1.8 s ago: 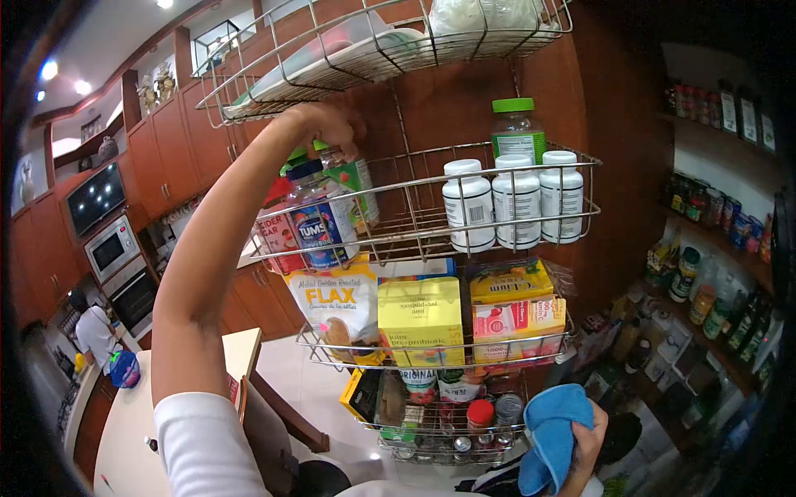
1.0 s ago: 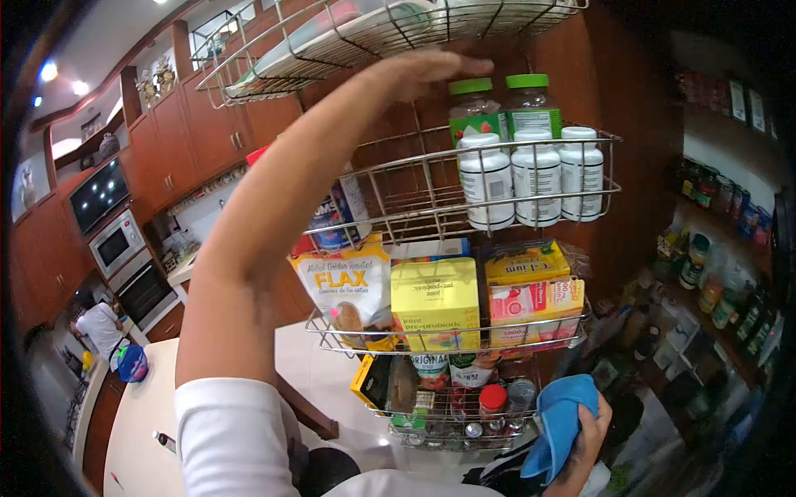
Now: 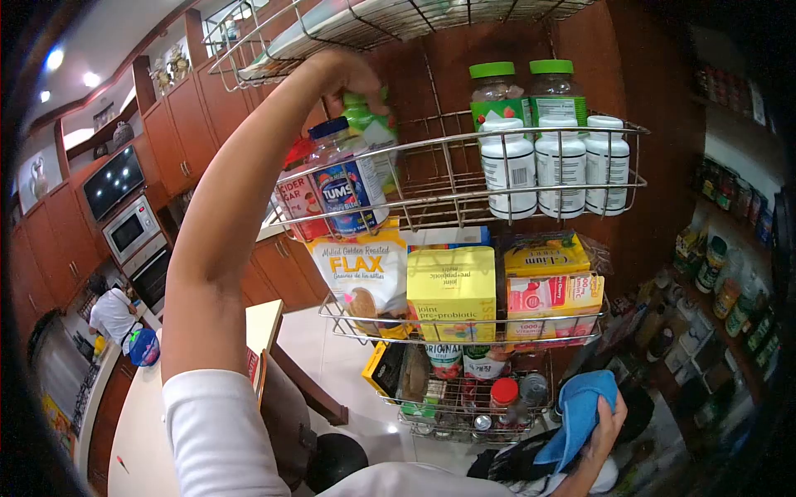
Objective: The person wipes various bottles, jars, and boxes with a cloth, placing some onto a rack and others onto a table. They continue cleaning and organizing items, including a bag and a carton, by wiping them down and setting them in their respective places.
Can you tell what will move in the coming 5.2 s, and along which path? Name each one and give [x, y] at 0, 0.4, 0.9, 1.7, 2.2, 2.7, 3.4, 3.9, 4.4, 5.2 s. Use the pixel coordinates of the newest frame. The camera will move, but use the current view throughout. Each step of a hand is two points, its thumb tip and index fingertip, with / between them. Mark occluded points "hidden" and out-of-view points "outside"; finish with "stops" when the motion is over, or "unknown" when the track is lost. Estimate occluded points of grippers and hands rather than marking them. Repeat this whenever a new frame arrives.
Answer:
blue cleaning cloth: [581, 416] [577, 418] [574, 414] [570, 424] [572, 421] [539, 420] [385, 400] [195, 400] [223, 390] [246, 378]
green Vitafusion bottle: [372, 134] [445, 132] stops
Tums bottle: [347, 181] [347, 181] [354, 173] [398, 153] stops
red apple cider vinegar gummy bottle: [302, 193] [302, 193] [302, 193] [302, 193] [350, 155] [353, 166] stops
white and yellow medicine box: hidden hidden hidden hidden hidden [207, 407] [206, 404] [169, 375] [189, 371] [202, 363]
left hand: [378, 118]/[366, 111] [451, 93]/[442, 67] [375, 124]/[380, 115] [374, 124]/[366, 96] [370, 111]/[365, 90] [251, 203]/[245, 172] [223, 408]/[196, 392] [207, 407]/[171, 367] [208, 381]/[195, 354] [191, 384]/[185, 346]
right hand: [602, 395]/[603, 383] [596, 397]/[605, 384] [593, 392]/[601, 379] [597, 399]/[602, 390] [595, 397]/[602, 387] [562, 408]/[578, 386] [382, 383]/[398, 361] [195, 397]/[186, 383] [204, 352]/[205, 340] [232, 345]/[237, 331]

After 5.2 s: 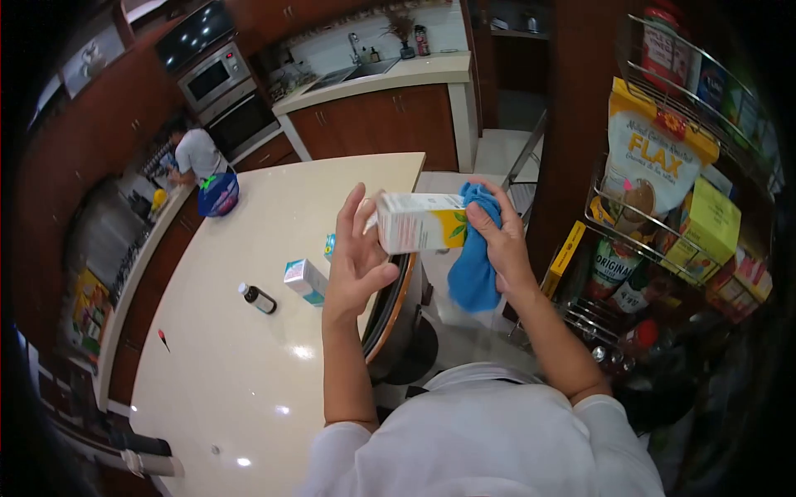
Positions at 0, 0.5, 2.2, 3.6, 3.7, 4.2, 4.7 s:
blue cleaning cloth: [475, 255] [444, 232] [636, 329] [460, 239] [454, 218] [441, 319] [481, 222]
white and yellow medicine box: [424, 222] hidden [654, 53] stops
white and teal menthol medicine box: [331, 246] [331, 246] [331, 246] [465, 252] [466, 252] [470, 294] [412, 248]
left hand: [397, 263]/[373, 187] [467, 273]/[444, 219] [404, 135]/[400, 101] [430, 286]/[416, 212] [426, 285]/[410, 213] [412, 341]/[413, 284] [380, 247]/[359, 226]
right hand: [471, 199]/[469, 178] [440, 246]/[447, 198] [658, 301]/[645, 281] [471, 223]/[466, 204] [469, 232]/[462, 213] [433, 244]/[413, 248] [480, 206]/[464, 206]

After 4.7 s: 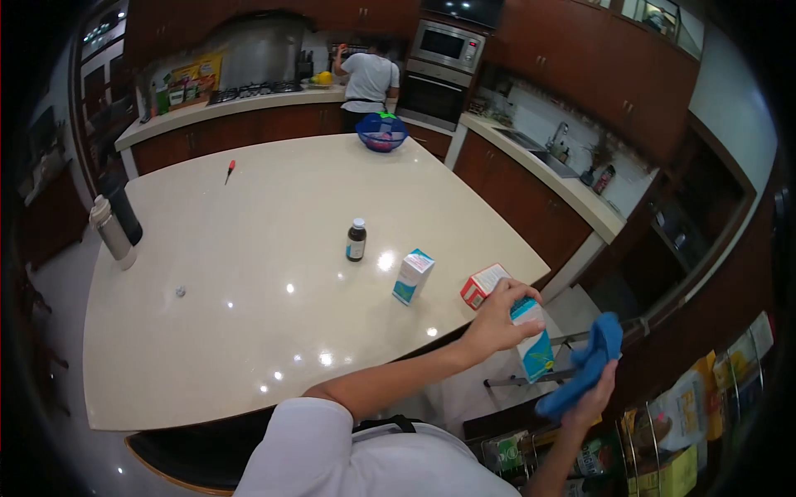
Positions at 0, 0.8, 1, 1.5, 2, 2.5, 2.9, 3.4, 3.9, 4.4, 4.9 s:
blue cleaning cloth: [587, 367] [592, 371] [579, 382] [626, 434] [583, 482] [571, 489] [574, 489] [561, 495] [573, 452] [454, 285] [552, 288]
white and teal menthol medicine box: [532, 340] [581, 356] [573, 336] [703, 389] hidden [748, 384] [746, 378] [748, 385] stops
white and blue medicine box: [412, 277] [412, 277] [412, 277] [412, 277] [412, 277] [412, 277] [412, 277] [412, 277] [416, 274] [459, 329] [536, 275]
left hand: [541, 328]/[539, 301] [590, 388]/[576, 319] [593, 363]/[573, 305] [685, 441]/[729, 382] unknown
right hand: [600, 358]/[584, 347] [596, 382]/[587, 367] [573, 382]/[581, 374] [618, 440]/[627, 424] [599, 477]/[596, 472] [593, 478]/[591, 473] [596, 478]/[594, 473] outside/[590, 482] [587, 446]/[600, 438] [460, 287]/[472, 272] [561, 280]/[562, 272]

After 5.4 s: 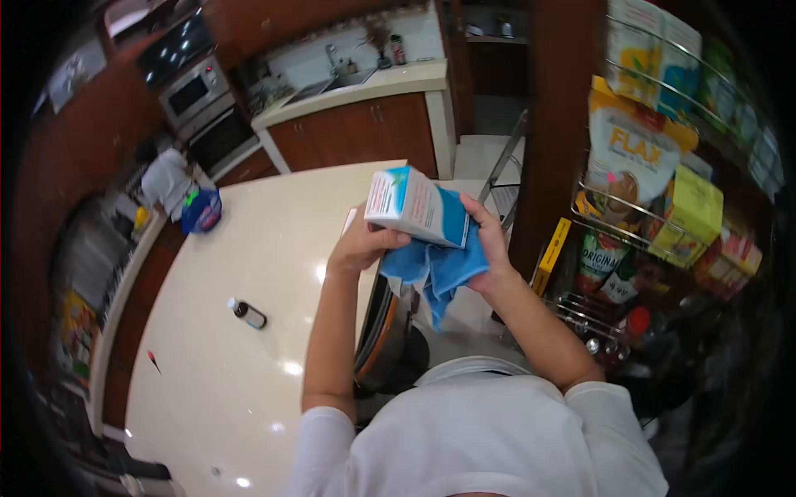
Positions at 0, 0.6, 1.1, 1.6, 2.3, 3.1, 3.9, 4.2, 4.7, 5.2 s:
blue cleaning cloth: [438, 265] [522, 211] [634, 207] hidden [760, 312] [750, 316] [747, 325] [743, 334] [745, 309] [743, 314]
white and blue medicine box: [417, 207] [475, 194] [611, 173] hidden [731, 75] [722, 96] [708, 86] [710, 90] stops
left hand: [407, 235]/[408, 183] [405, 196]/[439, 169] [515, 182]/[531, 137] unknown
right hand: [463, 188]/[431, 195] [483, 270]/[499, 224] [601, 269]/[652, 204] unknown

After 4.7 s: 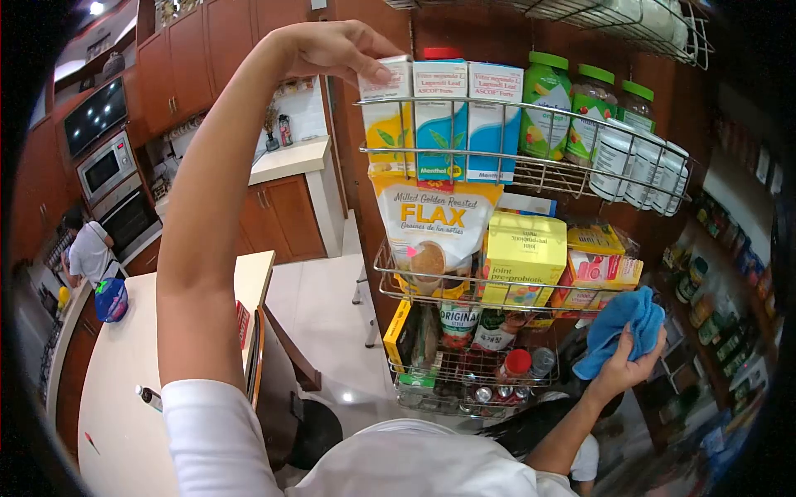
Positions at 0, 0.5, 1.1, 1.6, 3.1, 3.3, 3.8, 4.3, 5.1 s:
blue cleaning cloth: [621, 329] [619, 336] [605, 367] [322, 297] [358, 388] [432, 380] [535, 336] [681, 372] [671, 377]
red Tylenol box: [241, 324] [241, 324] [241, 324] [221, 317] [362, 323] [397, 348] [486, 374] [706, 112] [546, 136]
left hand: [392, 85]/[404, 66] [499, 55]/[486, 11] [227, 246]/[239, 201] [230, 320]/[226, 306] [360, 369]/[323, 323] [386, 388]/[364, 338] [469, 393]/[506, 383] [651, 105]/[682, 16] [559, 110]/[561, 90]
right hand: [630, 326]/[652, 316] [628, 330]/[651, 321] [647, 345]/[646, 331] [322, 279]/[325, 240] [380, 316]/[343, 313] [461, 322]/[427, 315] [530, 364]/[525, 341] [700, 393]/[712, 384] [694, 387]/[704, 379]

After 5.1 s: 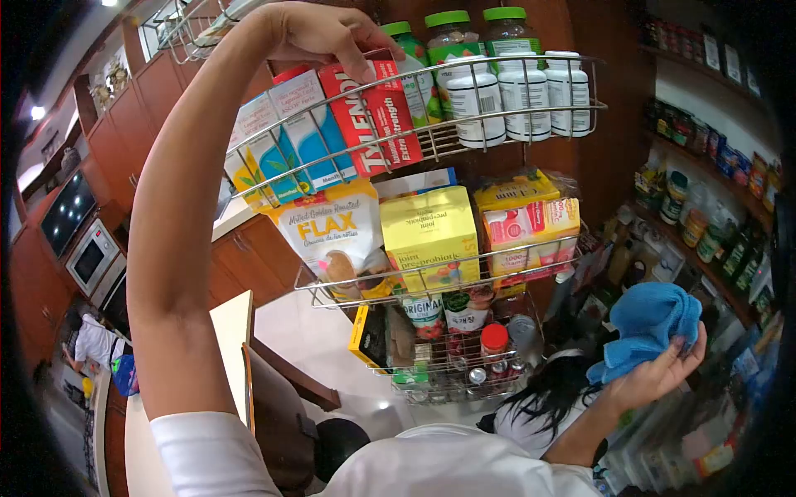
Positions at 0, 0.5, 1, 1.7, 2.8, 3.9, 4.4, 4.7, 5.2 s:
blue cleaning cloth: [649, 327] [639, 324] [615, 325] [429, 366] [421, 384] [621, 326] [627, 319] [629, 326] [628, 308]
white supplement bottle: [475, 102] [475, 102] hidden hidden [373, 376] [447, 17] [464, 102] stops
white supplement bottle: [525, 98] [525, 98] [525, 98] [525, 98] [525, 98] [525, 98] [525, 98] [526, 95] [510, 0]
left hand: [365, 84]/[390, 57] [452, 36]/[437, 23] [453, 48]/[443, 38] [420, 368]/[429, 333] [385, 396]/[358, 324] outside [519, 36]/[471, 55] [545, 53]/[534, 57] outside
right hand: [683, 334]/[697, 320] [678, 323]/[693, 308] [643, 314]/[666, 293] [435, 368]/[449, 326] [425, 345]/[432, 336] [650, 301]/[649, 295] [646, 297]/[650, 290] [651, 303]/[661, 295] [617, 294]/[676, 291]

